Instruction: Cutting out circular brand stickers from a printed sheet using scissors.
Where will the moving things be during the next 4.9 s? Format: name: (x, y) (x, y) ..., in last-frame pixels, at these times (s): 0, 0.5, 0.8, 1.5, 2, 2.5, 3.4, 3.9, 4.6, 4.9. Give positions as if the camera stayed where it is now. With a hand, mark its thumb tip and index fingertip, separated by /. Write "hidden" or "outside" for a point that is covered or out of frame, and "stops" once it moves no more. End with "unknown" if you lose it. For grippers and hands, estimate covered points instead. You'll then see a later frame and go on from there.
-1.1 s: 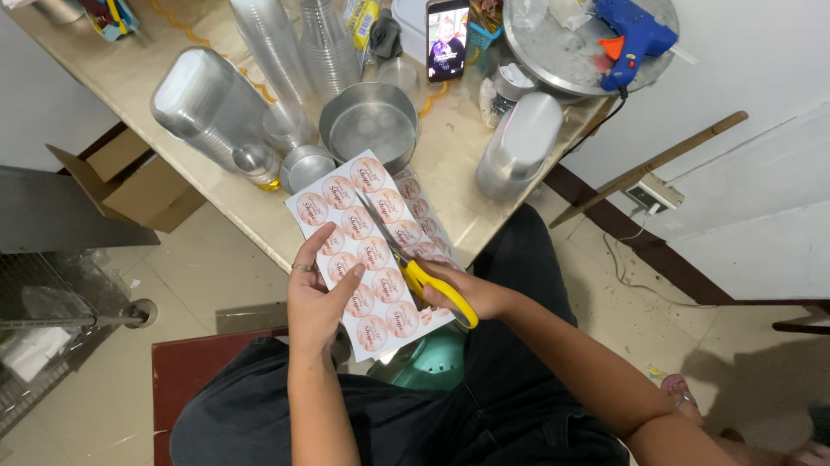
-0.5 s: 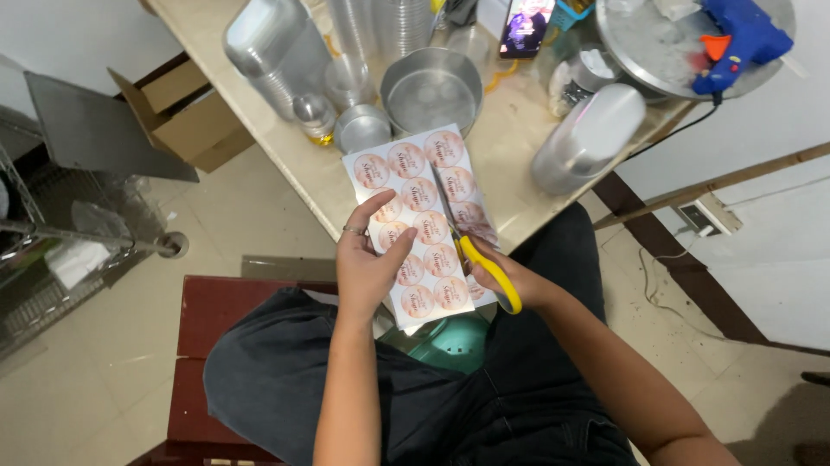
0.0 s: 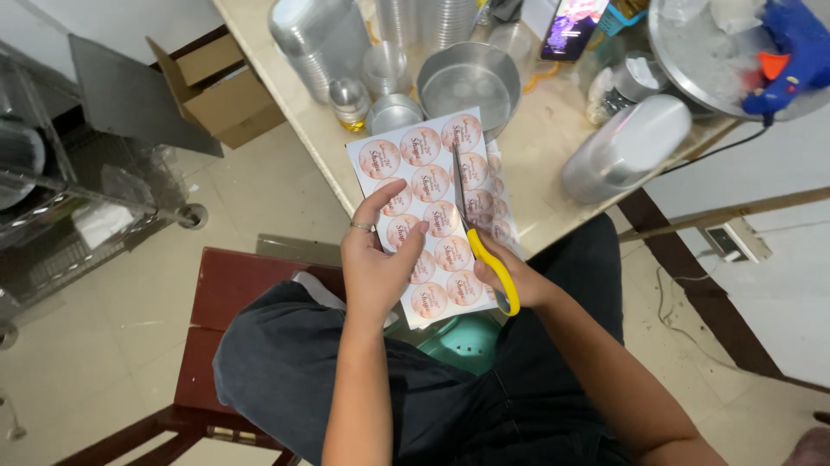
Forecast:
yellow-handled scissors: (472, 234) (467, 230) (466, 232) (468, 226) (467, 222) (464, 221) (462, 223) (465, 219) (468, 216) (469, 214)
sheet of round pink stickers: (431, 217) (425, 214) (425, 217) (431, 221) (432, 222) (430, 223) (430, 224) (436, 228) (441, 228) (444, 230)
left hand: (423, 226)/(400, 185) (419, 225)/(394, 183) (417, 229)/(393, 185) (422, 231)/(399, 190) (423, 232)/(402, 192) (422, 233)/(399, 194) (422, 235)/(399, 195) (427, 237)/(405, 197) (430, 237)/(409, 196) (433, 239)/(412, 197)
right hand: (475, 268)/(456, 229) (467, 264)/(453, 229) (464, 267)/(452, 241) (469, 261)/(454, 230) (468, 256)/(454, 229) (462, 252)/(456, 229) (457, 257)/(450, 232) (459, 252)/(451, 228) stops

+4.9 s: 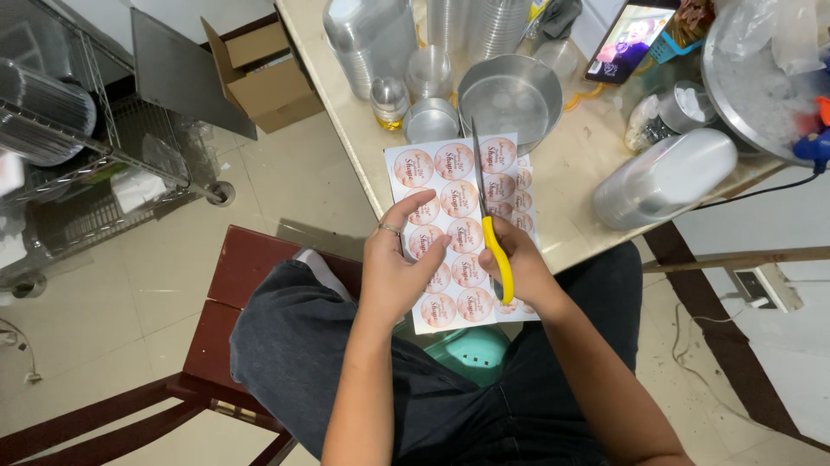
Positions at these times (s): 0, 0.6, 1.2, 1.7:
left hand: (447, 240)/(430, 195) (457, 243)/(444, 199) stops
right hand: (475, 254)/(471, 234) (492, 249)/(475, 220) stops

